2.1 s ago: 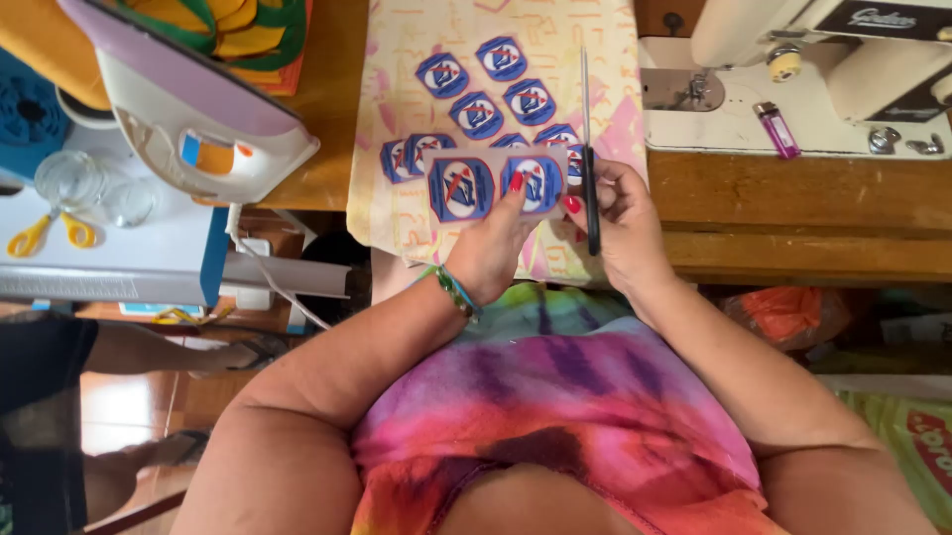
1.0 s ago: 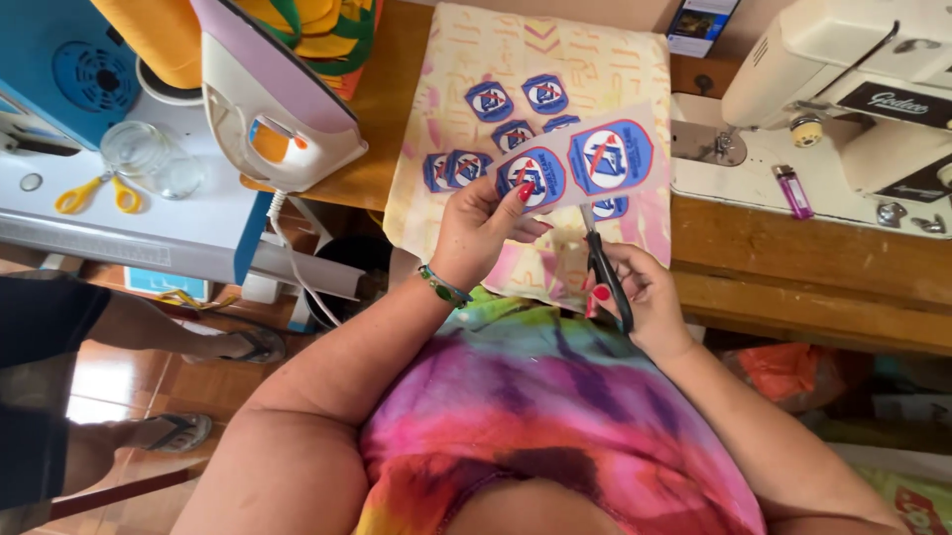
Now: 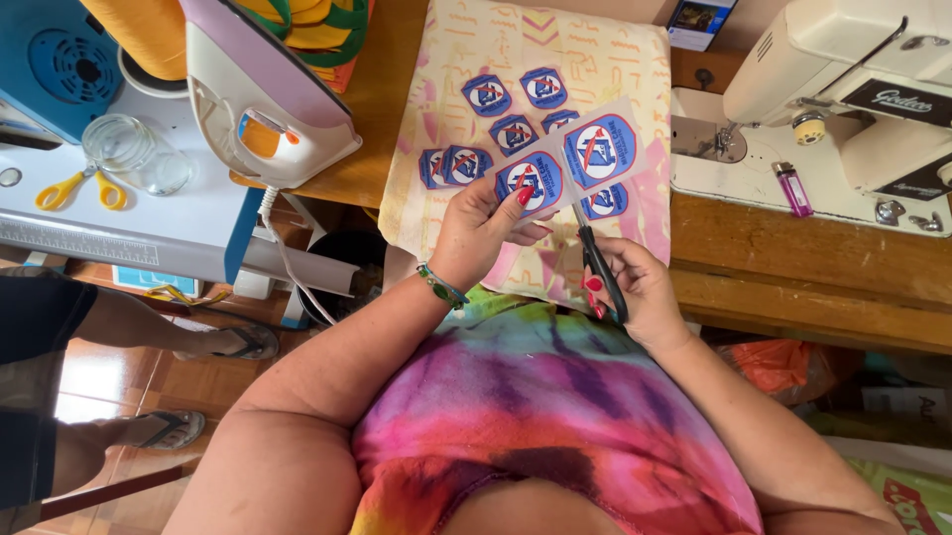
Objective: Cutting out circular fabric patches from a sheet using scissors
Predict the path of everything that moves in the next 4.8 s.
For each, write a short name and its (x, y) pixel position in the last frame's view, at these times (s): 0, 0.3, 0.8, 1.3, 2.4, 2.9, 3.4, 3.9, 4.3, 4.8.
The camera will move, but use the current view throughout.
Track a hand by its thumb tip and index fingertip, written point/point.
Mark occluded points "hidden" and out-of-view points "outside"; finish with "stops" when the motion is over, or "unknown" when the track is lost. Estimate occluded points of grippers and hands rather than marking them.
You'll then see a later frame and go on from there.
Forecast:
black-handled scissors: (588, 238) (589, 239) (591, 237) (591, 234) (729, 188) (722, 189) (718, 199) (719, 190) stops
two-patch blue logo strip: (565, 166) (565, 167) (559, 186) (550, 204) (602, 190) (592, 192) (596, 164) (453, 161) hidden hidden
left hand: (530, 189)/(532, 194) (529, 191)/(531, 195) (540, 201)/(540, 207) (554, 210)/(551, 213) (595, 191)/(553, 165) (609, 219)/(605, 160) (605, 151)/(618, 134) (465, 195)/(471, 121) (468, 196)/(482, 123) (496, 93)/(467, 69)
right hand: (588, 279)/(589, 245) (590, 280)/(595, 248) (593, 279)/(595, 251) (591, 267)/(591, 253) (709, 219)/(715, 208) (702, 229)/(717, 209) (698, 233)/(720, 204) (700, 224)/(713, 211) stops

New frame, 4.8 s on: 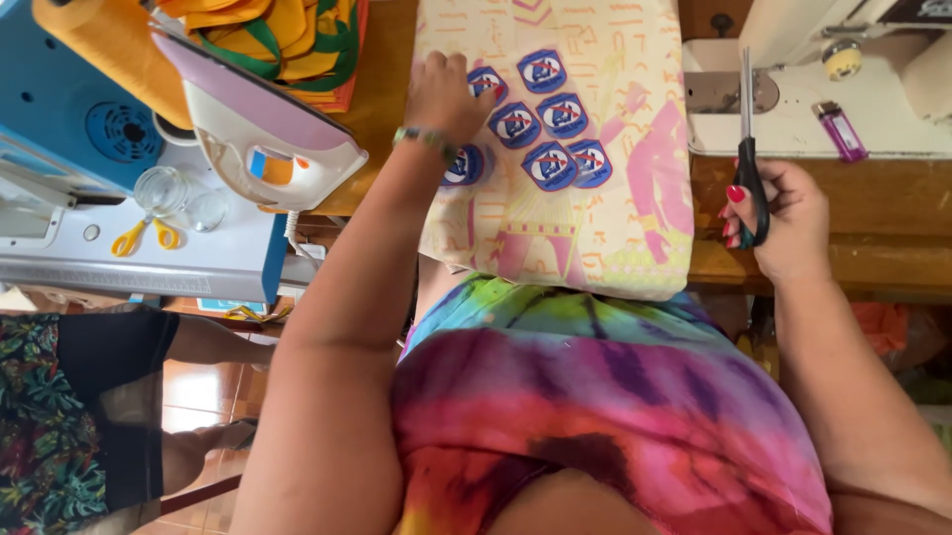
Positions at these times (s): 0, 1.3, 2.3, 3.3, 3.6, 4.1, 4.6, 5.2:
black-handled scissors: (747, 149) (745, 151) (616, 269) (630, 233) (632, 229) (635, 227) (633, 217) (599, 249)
three-patch blue logo strip: (515, 125) (547, 167) (527, 153) (564, 168) (564, 168) (572, 182) (553, 200) (541, 164)
left hand: (494, 87)/(463, 68) (508, 100)/(506, 114) (448, 175)/(451, 153) (489, 196)/(494, 176) (491, 198)/(497, 181) (498, 204)/(504, 186) (514, 206)/(520, 193) (507, 177)/(510, 163)
right hand: (730, 190)/(744, 172) (727, 192)/(741, 174) (629, 317)/(617, 265) (630, 274)/(630, 233) (629, 270)/(632, 234) (632, 275)/(637, 237) (629, 257)/(630, 238) (601, 293)/(597, 262)

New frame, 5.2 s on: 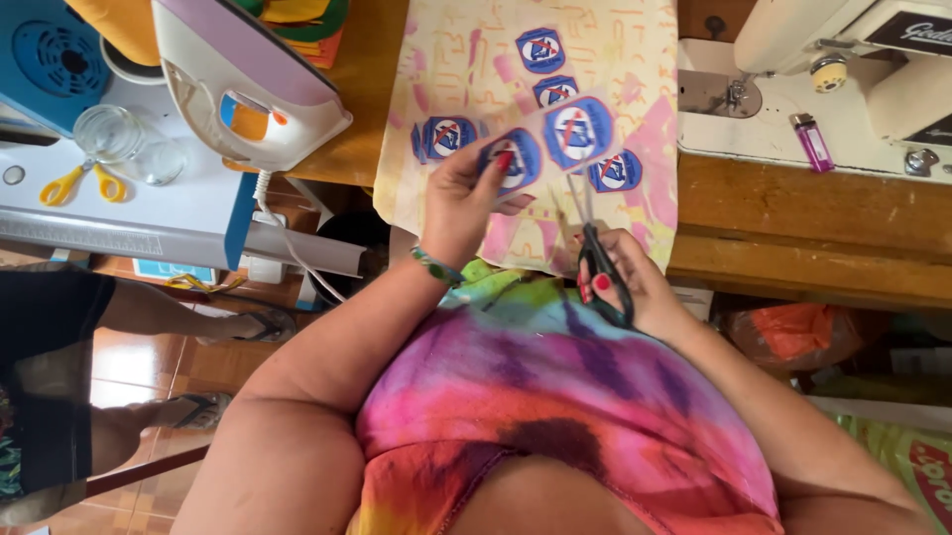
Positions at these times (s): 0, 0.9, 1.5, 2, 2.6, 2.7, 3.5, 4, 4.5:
black-handled scissors: (591, 238) (591, 222) (596, 216) (603, 209) (740, 176) (735, 176) (728, 185) (737, 182) (682, 158)
three-patch blue logo strip: (544, 146) (573, 158) (554, 182) (559, 183) (606, 166) (607, 168) (575, 133) (450, 134) hidden
single blue logo patch: (614, 171) (614, 171) (614, 171) (614, 171) (614, 171) (728, 163) (678, 141) hidden hidden
left hand: (508, 156)/(511, 142) (541, 170)/(541, 145) (556, 178)/(556, 161) (562, 175)/(559, 166) (601, 172)/(592, 130) (608, 190)/(611, 113) (577, 132)/(587, 106) (459, 168)/(443, 109) (455, 139)/(438, 106)
right hand: (590, 281)/(586, 251) (595, 265)/(599, 244) (591, 260)/(595, 243) (601, 233)/(600, 239) (720, 206)/(726, 195) (715, 211)/(726, 201) (705, 227)/(722, 200) (714, 214)/(726, 201) (686, 193)/(697, 162)

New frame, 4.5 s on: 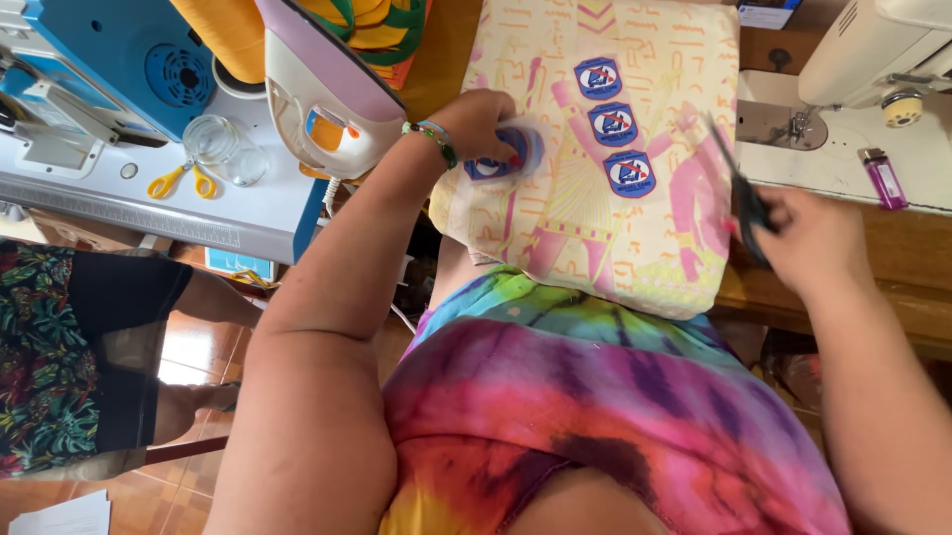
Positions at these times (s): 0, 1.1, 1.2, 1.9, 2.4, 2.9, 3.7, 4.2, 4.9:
black-handled scissors: (739, 190) (725, 159) (725, 159) (725, 159) (725, 159) (725, 159) (725, 159) (725, 159) (723, 168)
three-patch blue logo strip: (611, 123) (611, 123) (611, 123) (611, 123) (611, 123) (611, 123) (618, 125) (615, 192) (571, 217)
stack of blue patches: (503, 153) (562, 155) (556, 157) (555, 170) (566, 155) (688, 77) stops
left hand: (511, 161)/(498, 130) (546, 158)/(521, 97) (543, 174)/(522, 107) (546, 177)/(538, 105) (558, 182)/(533, 95) (552, 182)/(562, 176) (554, 185)/(561, 180) (580, 219)/(574, 102) (577, 197)/(578, 196)
right hand: (741, 226)/(755, 195) (567, 166)/(587, 119) (564, 168)/(592, 113) (554, 173)/(557, 144) (567, 160)/(581, 115) (706, 69)/(729, 37) (613, 187)/(649, 119) (650, 220)/(624, 152) (749, 198)/(759, 174)

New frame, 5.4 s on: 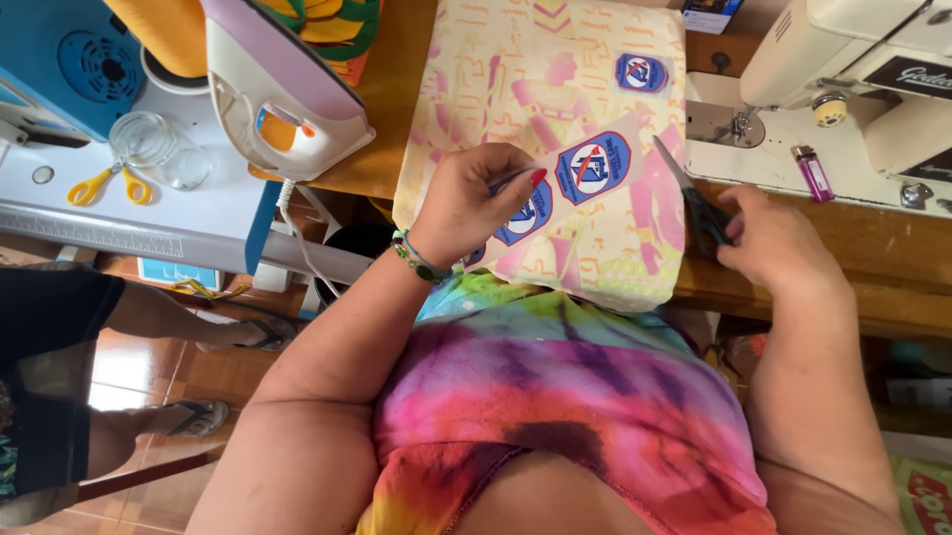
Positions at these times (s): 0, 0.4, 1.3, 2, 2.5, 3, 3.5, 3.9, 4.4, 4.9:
black-handled scissors: (693, 199) (744, 222) (607, 259) (610, 258) (610, 260) (611, 255) (613, 237) (612, 229) (599, 228) (599, 229)
three-patch blue logo strip: (524, 211) (517, 213) (538, 214) (540, 218) (540, 218) (552, 226) (544, 225) (539, 216) (525, 215) (523, 215)
left hand: (539, 176)/(531, 189) (536, 174)/(529, 190) (540, 177)/(543, 158) (552, 180)/(562, 157) (546, 181)/(560, 148) (560, 194)/(568, 140) (563, 216)/(559, 149) (509, 210)/(507, 209) (497, 213)/(501, 208) (496, 215)/(500, 213)
right hand: (725, 258)/(721, 206) (756, 272)/(762, 231) (610, 306)/(610, 263) (612, 303)/(611, 263) (611, 305)/(612, 269) (612, 304)/(612, 270) (613, 271)/(613, 261) (611, 255)/(615, 261) (600, 251)/(604, 260) (601, 249)/(603, 259)

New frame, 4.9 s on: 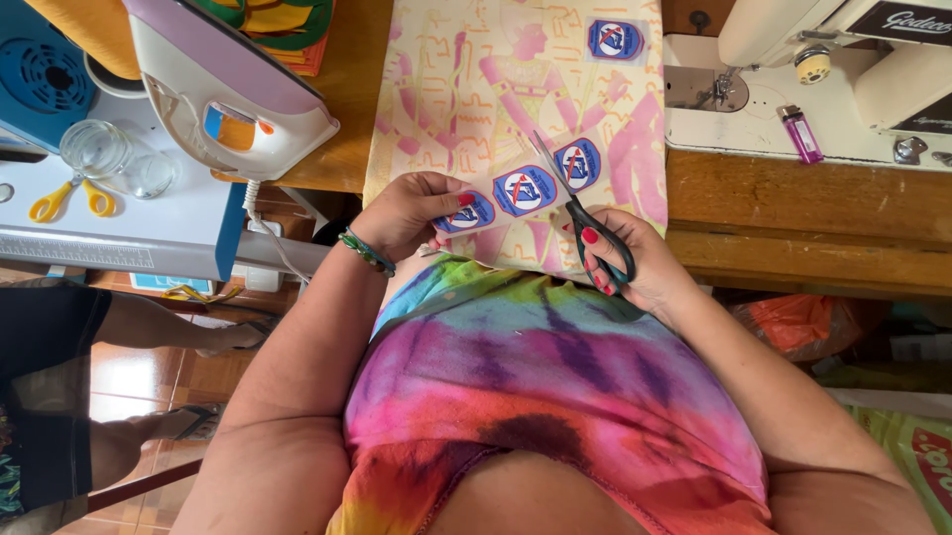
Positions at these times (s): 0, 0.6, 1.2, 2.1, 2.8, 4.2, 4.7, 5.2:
black-handled scissors: (576, 210) (574, 212) (556, 244) (556, 231) (552, 231) (736, 160) (779, 176) hidden
three-patch blue logo strip: (495, 201) (481, 170) (484, 146) (498, 196) (501, 208) (565, 173) (563, 168) (527, 174)
single blue logo patch: (577, 163) (577, 163) (577, 163) (577, 163) (577, 163) (598, 157) (599, 145) hidden
left hand: (469, 203)/(475, 199) (454, 173)/(458, 172) (459, 151)/(463, 146) (492, 180)/(498, 170) (506, 192)/(511, 184) (575, 171)/(550, 144) (552, 174)/(559, 141) (527, 182)/(531, 136)
right hand: (580, 230)/(584, 240) (582, 237)/(578, 239) (575, 277)/(568, 257) (566, 266)/(567, 249) (562, 268)/(565, 251) (751, 200)/(767, 164) (624, 50)/(619, 28) (604, 72)/(622, 33)

